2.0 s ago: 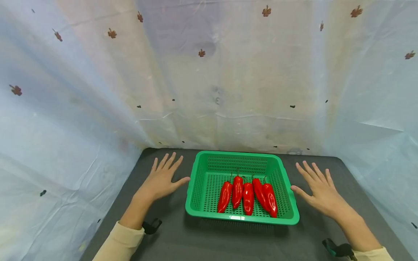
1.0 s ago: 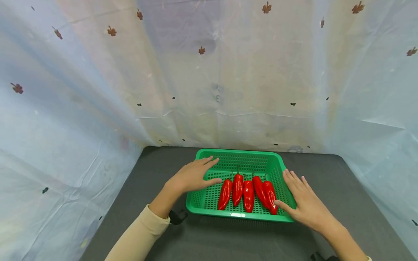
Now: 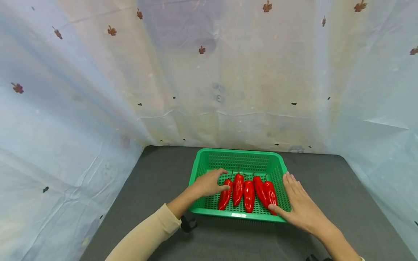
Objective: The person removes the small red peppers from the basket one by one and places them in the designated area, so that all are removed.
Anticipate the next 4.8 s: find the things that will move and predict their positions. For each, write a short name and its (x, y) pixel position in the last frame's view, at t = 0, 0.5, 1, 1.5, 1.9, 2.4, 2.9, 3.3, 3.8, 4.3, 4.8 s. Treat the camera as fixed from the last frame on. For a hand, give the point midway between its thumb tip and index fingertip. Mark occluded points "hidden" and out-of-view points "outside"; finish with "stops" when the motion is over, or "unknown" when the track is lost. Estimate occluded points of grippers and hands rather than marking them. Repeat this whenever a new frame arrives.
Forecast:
small red pepper: (225, 195) (225, 195) (225, 195) (226, 195) (225, 192) (224, 178) (210, 165) (196, 158) (185, 162) (182, 171) (180, 180)
left hand: (227, 181) (227, 185) (228, 186) (228, 188) (228, 183) (224, 167) (208, 155) (192, 148) (181, 152) (179, 161) (177, 170)

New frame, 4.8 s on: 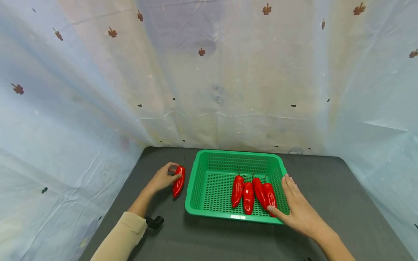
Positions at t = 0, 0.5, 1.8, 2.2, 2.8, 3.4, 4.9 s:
left hand: (177, 171) (177, 174) (184, 161) (200, 159) (219, 166) (231, 177) (237, 182)

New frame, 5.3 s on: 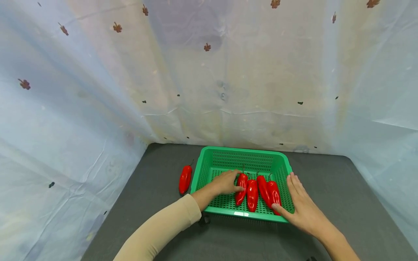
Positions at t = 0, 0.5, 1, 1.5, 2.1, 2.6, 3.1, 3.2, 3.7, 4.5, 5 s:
small red pepper: (242, 188) (242, 190) (241, 187) (238, 177) (218, 162) (198, 157) (182, 158) (180, 159) (174, 166) (174, 175) (175, 177)
left hand: (241, 181) (241, 183) (241, 178) (237, 168) (215, 152) (194, 147) (178, 149) (176, 150) (171, 157) (171, 167) (172, 170)

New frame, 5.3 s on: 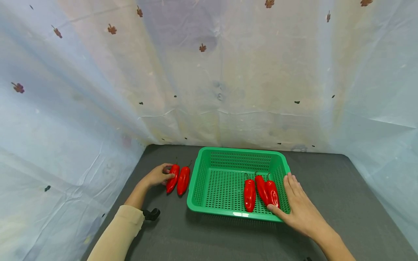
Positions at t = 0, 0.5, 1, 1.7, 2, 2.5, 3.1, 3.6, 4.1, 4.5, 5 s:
left hand: (170, 172) (170, 171) (170, 165) (196, 155) (208, 156) (224, 161) (240, 173) (245, 180) (246, 185) stops

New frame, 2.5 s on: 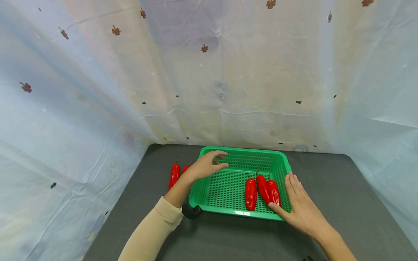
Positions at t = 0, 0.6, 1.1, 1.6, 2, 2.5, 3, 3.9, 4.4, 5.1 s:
small red pepper: (251, 194) (251, 194) (251, 194) (251, 194) (251, 194) (251, 194) (251, 195) (252, 195) (252, 195) (251, 185)
left hand: (225, 160) (241, 172) (246, 180) (248, 184) (248, 185) (248, 187) (248, 189) (251, 189) (251, 188) (251, 177)

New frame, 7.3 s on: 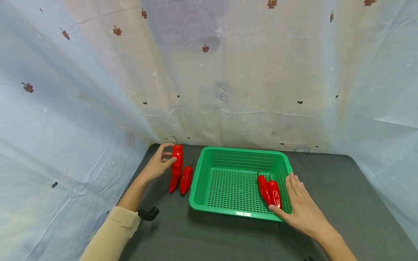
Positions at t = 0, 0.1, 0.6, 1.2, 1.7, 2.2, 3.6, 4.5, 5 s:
small red pepper: (177, 160) (175, 161) (167, 166) (165, 174) (166, 177) (168, 176) (165, 179) stops
left hand: (172, 152) (170, 153) (162, 157) (162, 165) (163, 168) (163, 168) (191, 153) (229, 162) (248, 171)

